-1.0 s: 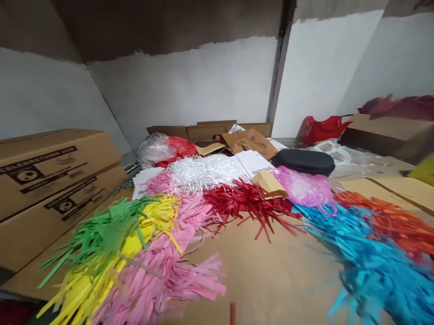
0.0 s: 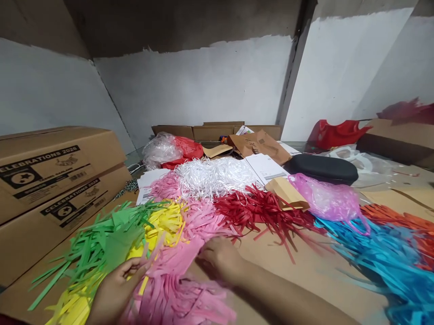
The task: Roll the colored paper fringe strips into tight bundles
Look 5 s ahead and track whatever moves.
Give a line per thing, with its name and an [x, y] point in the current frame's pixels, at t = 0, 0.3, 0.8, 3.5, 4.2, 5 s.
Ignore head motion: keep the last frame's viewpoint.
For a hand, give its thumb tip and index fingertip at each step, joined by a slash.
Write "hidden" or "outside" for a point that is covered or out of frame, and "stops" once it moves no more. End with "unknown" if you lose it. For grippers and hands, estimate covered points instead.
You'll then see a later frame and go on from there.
pink paper fringe strip: [178, 258] [171, 259] [173, 260] [292, 296] [290, 289] [303, 288]
left hand: [153, 259]/[149, 261] [151, 262]/[148, 264] [169, 271]/[171, 257] [264, 305]/[269, 317] [260, 274]/[256, 285] [271, 289]/[275, 294]
right hand: [197, 260]/[197, 259] [187, 259]/[192, 258] [189, 259]/[195, 256] [301, 304]/[303, 314] [296, 287]/[299, 296] [299, 293]/[292, 279]

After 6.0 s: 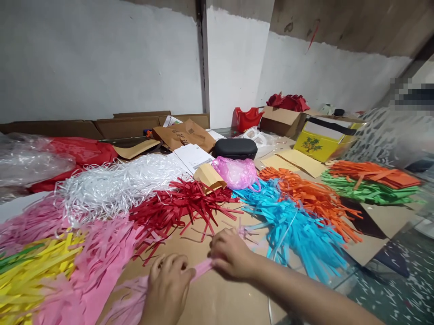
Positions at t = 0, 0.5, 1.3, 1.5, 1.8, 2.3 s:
left hand: [183, 272]/[194, 270] [192, 270]/[195, 273] [184, 272]/[186, 285] [182, 271]/[184, 283] [186, 273]/[195, 275] [192, 270]/[196, 275]
right hand: [211, 266]/[211, 257] [207, 264]/[202, 253] [217, 259]/[221, 260] [216, 258]/[221, 259] [212, 272]/[212, 267] [205, 266]/[205, 264]

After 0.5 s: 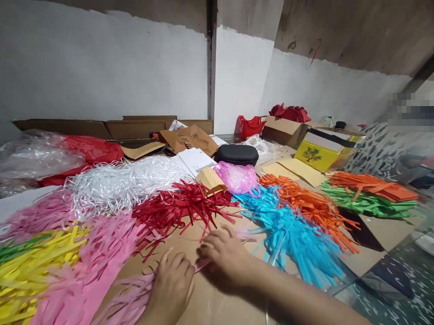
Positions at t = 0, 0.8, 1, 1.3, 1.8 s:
left hand: [190, 269]/[193, 273] [183, 271]/[184, 284] [181, 270]/[182, 282] [184, 273]/[193, 275] [191, 269]/[194, 275]
right hand: [205, 264]/[201, 253] [215, 261]/[219, 262] [214, 260]/[219, 261] [210, 272]/[210, 268] [203, 267]/[204, 264]

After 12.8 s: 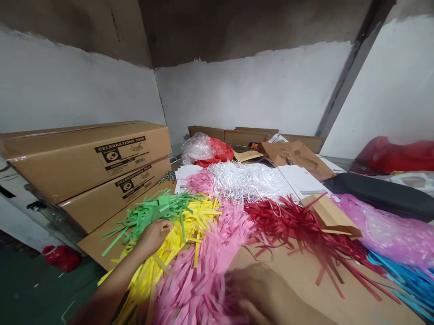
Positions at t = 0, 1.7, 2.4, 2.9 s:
left hand: [173, 226]/[171, 229] [168, 237]/[165, 244] [165, 243]/[167, 242] [172, 232]/[164, 240]
right hand: [218, 284]/[215, 268] [179, 224]/[177, 235] [169, 242]/[170, 247] [174, 235]/[176, 243]

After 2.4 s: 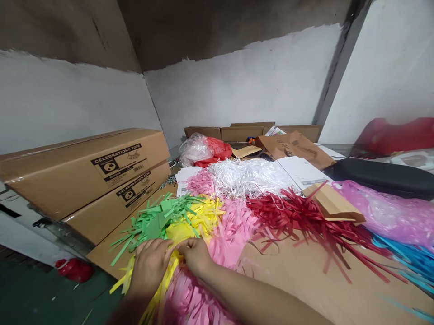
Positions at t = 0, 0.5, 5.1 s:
yellow paper fringe strip: [176, 243] [176, 244] [325, 315]
left hand: [171, 247]/[173, 246] [177, 236]/[170, 245] [312, 305]/[307, 321]
right hand: [176, 246]/[177, 251] [180, 238]/[182, 246] outside

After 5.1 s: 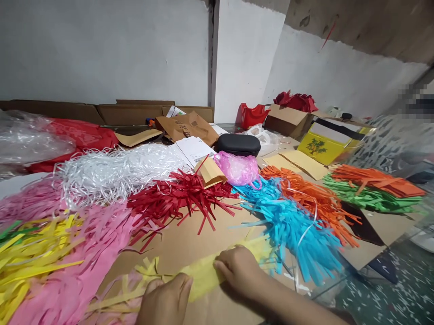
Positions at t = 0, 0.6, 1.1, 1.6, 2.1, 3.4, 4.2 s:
yellow paper fringe strip: [202, 274] [202, 274] [207, 267] [201, 267] [203, 267] [201, 263] [204, 262]
left hand: [185, 280]/[184, 296] [184, 271]/[183, 274] [192, 286]/[196, 281] [185, 267]/[184, 281] [181, 272]/[194, 271] [182, 265]/[180, 273] [192, 264]/[196, 267]
right hand: [220, 264]/[224, 273] [218, 258]/[219, 260] [221, 268]/[215, 256] [216, 253]/[219, 257] [213, 264]/[213, 253] [217, 254]/[219, 253] [213, 255]/[214, 258]

